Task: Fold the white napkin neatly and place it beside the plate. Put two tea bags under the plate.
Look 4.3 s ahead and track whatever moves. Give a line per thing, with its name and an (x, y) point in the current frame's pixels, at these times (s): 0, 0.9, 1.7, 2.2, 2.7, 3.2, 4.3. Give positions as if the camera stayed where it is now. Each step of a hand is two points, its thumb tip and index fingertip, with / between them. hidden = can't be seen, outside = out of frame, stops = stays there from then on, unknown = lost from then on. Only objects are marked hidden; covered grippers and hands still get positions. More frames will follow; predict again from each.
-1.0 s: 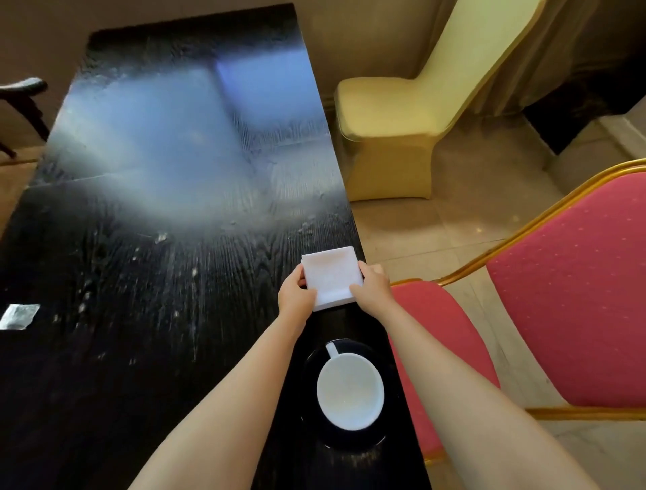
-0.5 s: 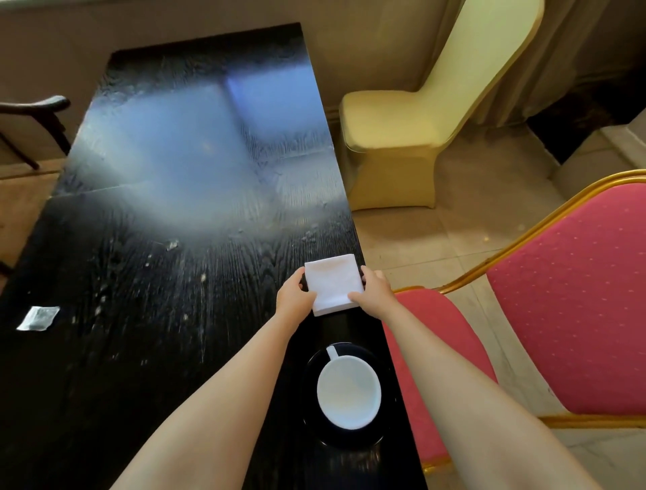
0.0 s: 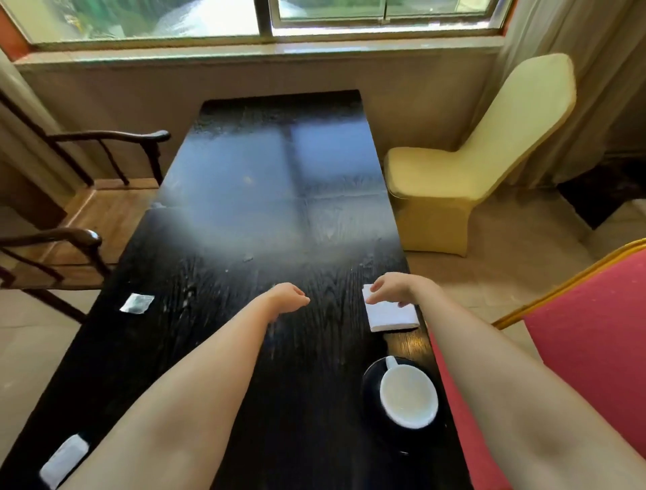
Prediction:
green and white tea bag: (64, 461) (64, 461) (59, 430) (85, 373) (102, 364) (89, 383) (278, 366)
green and white tea bag: (136, 303) (136, 303) (136, 303) (137, 303) (137, 311) (116, 365) (288, 360)
left hand: (308, 298)/(304, 295) (51, 444)/(58, 416) (51, 425)/(66, 409) (79, 374)/(91, 365) (91, 365)/(105, 359) (98, 365)/(116, 357) (270, 362)/(273, 342)
right hand: (367, 300)/(373, 291) (104, 405)/(119, 372) (113, 412)/(122, 375) (139, 305)/(151, 291) (137, 308)/(137, 304) (103, 359)/(103, 345) (298, 352)/(298, 357)

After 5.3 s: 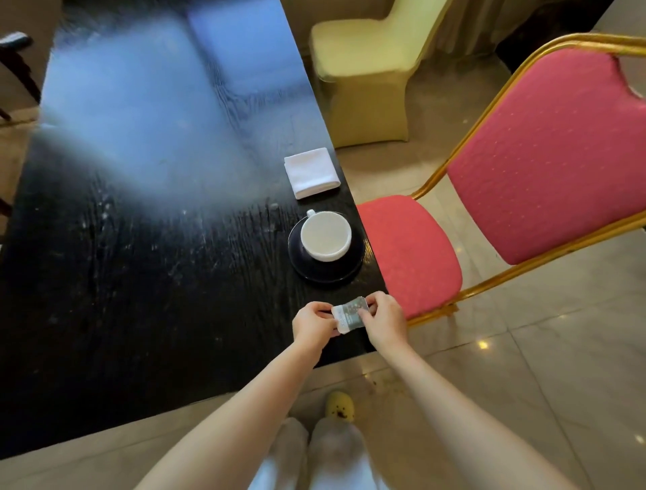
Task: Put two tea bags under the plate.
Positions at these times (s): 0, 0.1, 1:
right hand: (363, 306)/(365, 303) (363, 307)/(366, 304) (360, 325)/(352, 292)

